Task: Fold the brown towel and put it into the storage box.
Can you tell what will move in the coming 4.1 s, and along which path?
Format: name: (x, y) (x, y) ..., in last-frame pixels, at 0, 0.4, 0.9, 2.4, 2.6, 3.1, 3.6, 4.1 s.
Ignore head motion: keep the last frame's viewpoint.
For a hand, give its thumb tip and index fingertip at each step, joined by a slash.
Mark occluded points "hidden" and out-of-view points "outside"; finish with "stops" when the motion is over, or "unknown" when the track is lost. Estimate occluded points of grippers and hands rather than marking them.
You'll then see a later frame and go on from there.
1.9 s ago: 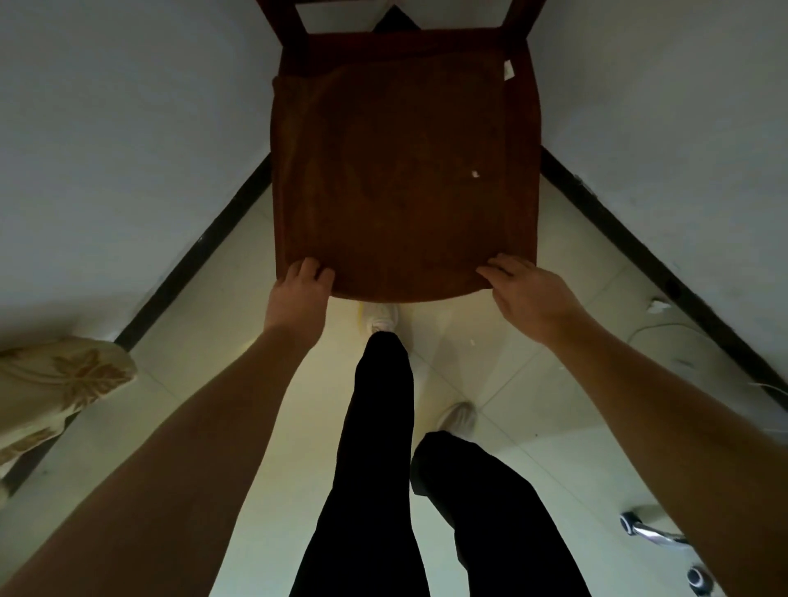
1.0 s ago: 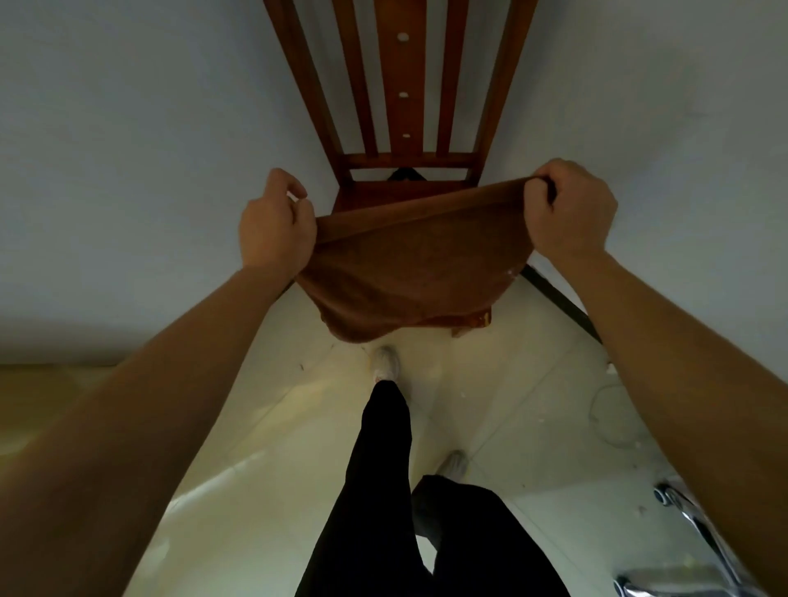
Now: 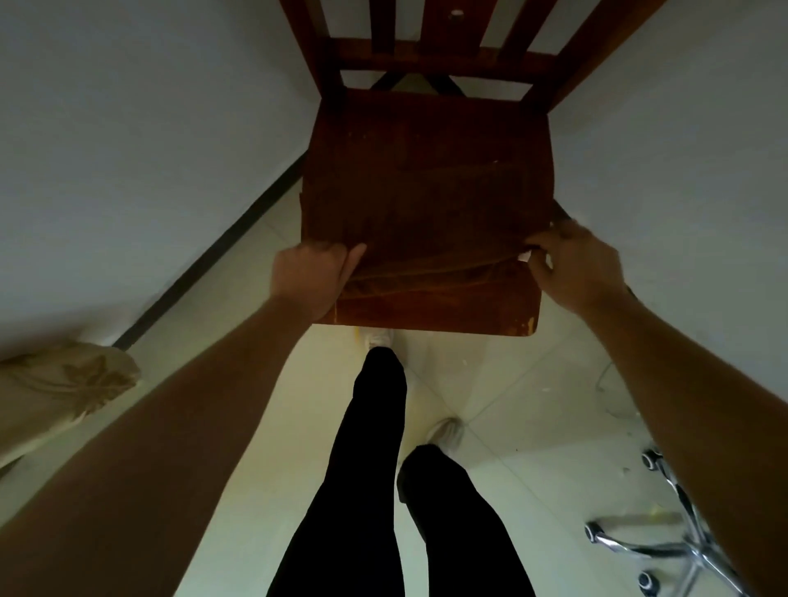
brown towel: (419, 228) (419, 239) (417, 235) (361, 232) (367, 236) (377, 249) hidden hidden
left hand: (363, 252)/(332, 277) (365, 273)/(345, 273) (383, 288)/(369, 201) (289, 202)/(284, 214) (337, 203)/(315, 225) (356, 242)/(350, 231) unknown
right hand: (536, 251)/(533, 241) (527, 267)/(529, 250) (459, 280)/(491, 202) (372, 255)/(372, 243) (421, 235)/(434, 225) (419, 249)/(414, 244) unknown

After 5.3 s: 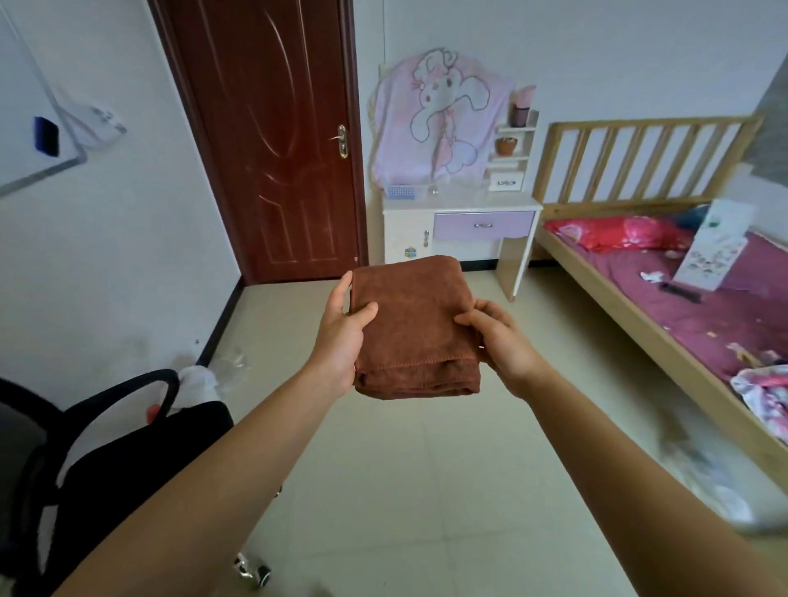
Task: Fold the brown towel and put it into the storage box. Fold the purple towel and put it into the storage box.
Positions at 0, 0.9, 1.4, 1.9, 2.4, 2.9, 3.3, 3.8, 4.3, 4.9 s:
brown towel: (415, 326) (430, 174) (406, 150) (401, 148) (403, 159) (402, 177) (402, 182) (400, 168) (400, 168) hidden
left hand: (377, 302)/(356, 269) (414, 176)/(418, 165) (393, 155)/(398, 148) (392, 155)/(395, 152) (394, 164)/(396, 162) (394, 184)/(392, 180) (394, 191)/(396, 182) (399, 157)/(398, 154) (426, 123)/(428, 115) (514, 127)/(526, 112)
right hand: (457, 315)/(454, 311) (448, 180)/(448, 180) (419, 155)/(419, 155) (414, 153)/(414, 156) (413, 166)/(413, 167) (412, 182)/(414, 178) (409, 191)/(408, 181) (416, 158)/(423, 153) (440, 126)/(453, 113) (523, 145)/(549, 129)

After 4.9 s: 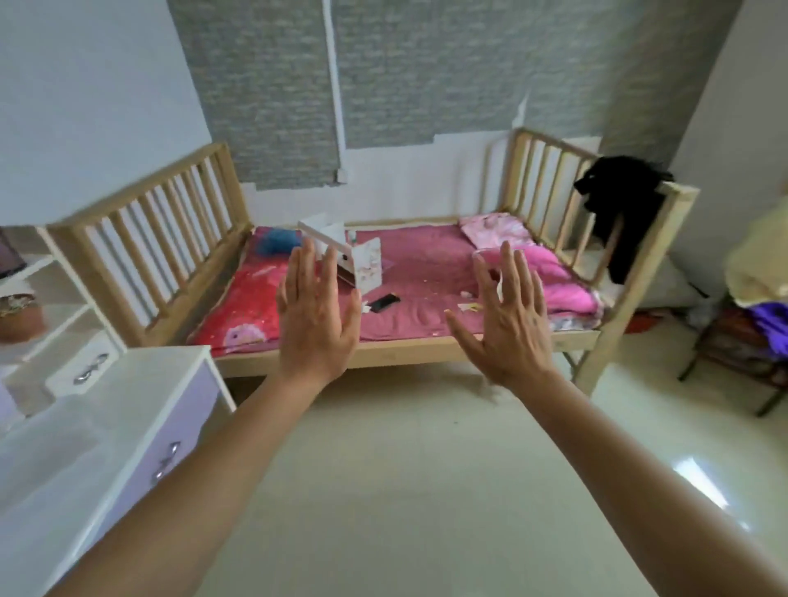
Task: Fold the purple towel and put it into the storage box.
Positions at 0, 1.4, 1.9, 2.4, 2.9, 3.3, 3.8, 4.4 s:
purple towel: (771, 326) (771, 326) (771, 326) (771, 326) (786, 331) (779, 337) outside outside
left hand: (354, 291)/(331, 246) outside outside outside (783, 325)/(763, 330) outside/(779, 340) outside outside
right hand: (450, 311)/(483, 254) outside outside outside outside outside outside outside

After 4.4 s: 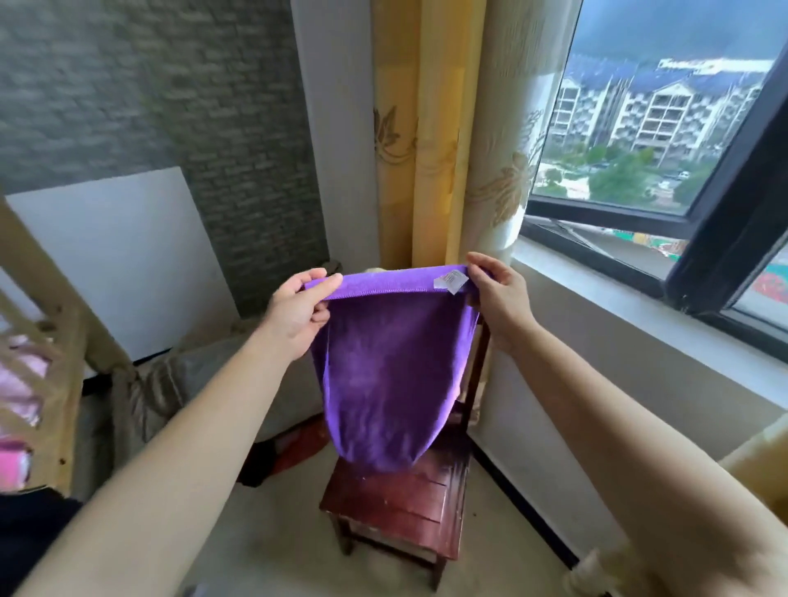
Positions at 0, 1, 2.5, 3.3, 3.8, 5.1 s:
purple towel: (394, 363) (458, 371) (397, 497) (413, 491) (412, 504) (398, 443)
left hand: (337, 281)/(325, 277) (355, 261)/(349, 283) (342, 513)/(327, 531) (357, 454)/(357, 458) (358, 456)/(354, 451) (333, 414)/(330, 415)
right hand: (469, 266)/(464, 258) (561, 259)/(560, 270) (498, 529)/(504, 554) (466, 449)/(467, 456) (459, 451)/(465, 452) (459, 407)/(461, 402)

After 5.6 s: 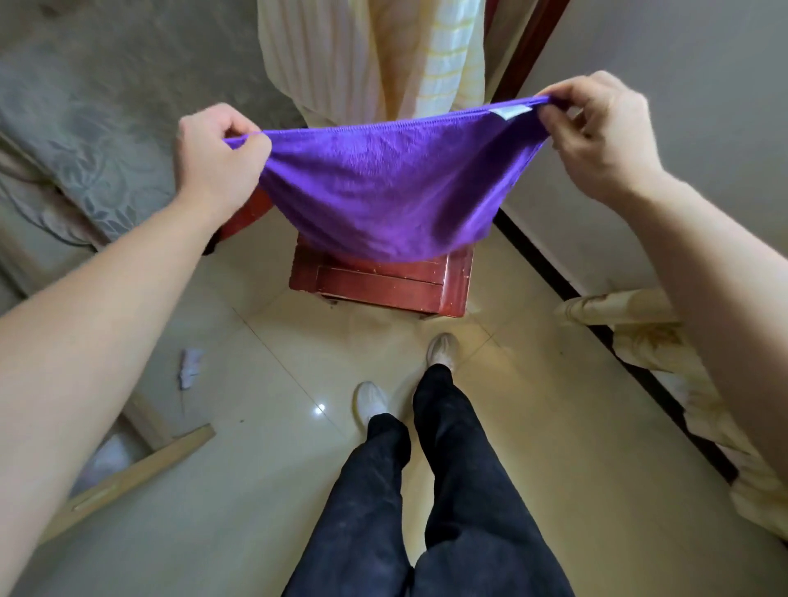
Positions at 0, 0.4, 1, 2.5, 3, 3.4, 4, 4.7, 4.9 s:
purple towel: (394, 187) (393, 150) (394, 276) (392, 254) (418, 251) (404, 243) (386, 259) stops
left hand: (254, 143)/(261, 148) (252, 108)/(261, 102) (311, 344)/(323, 340) (392, 287)/(388, 227) (425, 289)/(409, 226) (327, 265)/(326, 260) (343, 265)/(337, 253) (386, 298)/(368, 244) (385, 309)/(364, 246)
right hand: (548, 108)/(538, 101) (556, 88)/(548, 84) (478, 330)/(471, 327) (443, 262)/(462, 273) (470, 248)/(483, 255) (423, 224)/(432, 209) (417, 262)/(413, 254) (420, 290)/(404, 232) (414, 292)/(402, 227)

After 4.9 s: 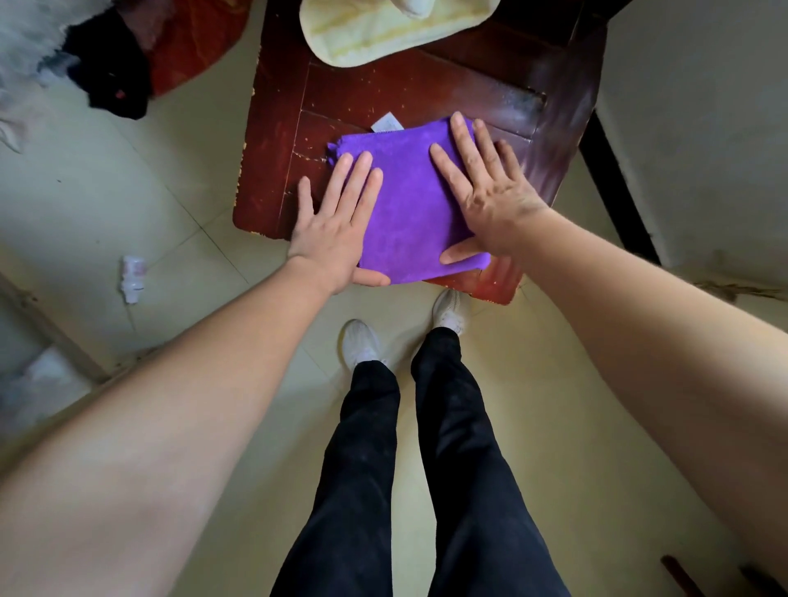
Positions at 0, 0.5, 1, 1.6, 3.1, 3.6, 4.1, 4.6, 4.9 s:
purple towel: (410, 203) (411, 221) (434, 232) hidden hidden outside outside outside outside
left hand: (390, 282)/(367, 168) (333, 204)/(349, 236) (320, 189)/(390, 233) unknown
right hand: (440, 261)/(440, 139) (452, 222)/(457, 214) (483, 217)/(489, 223) unknown

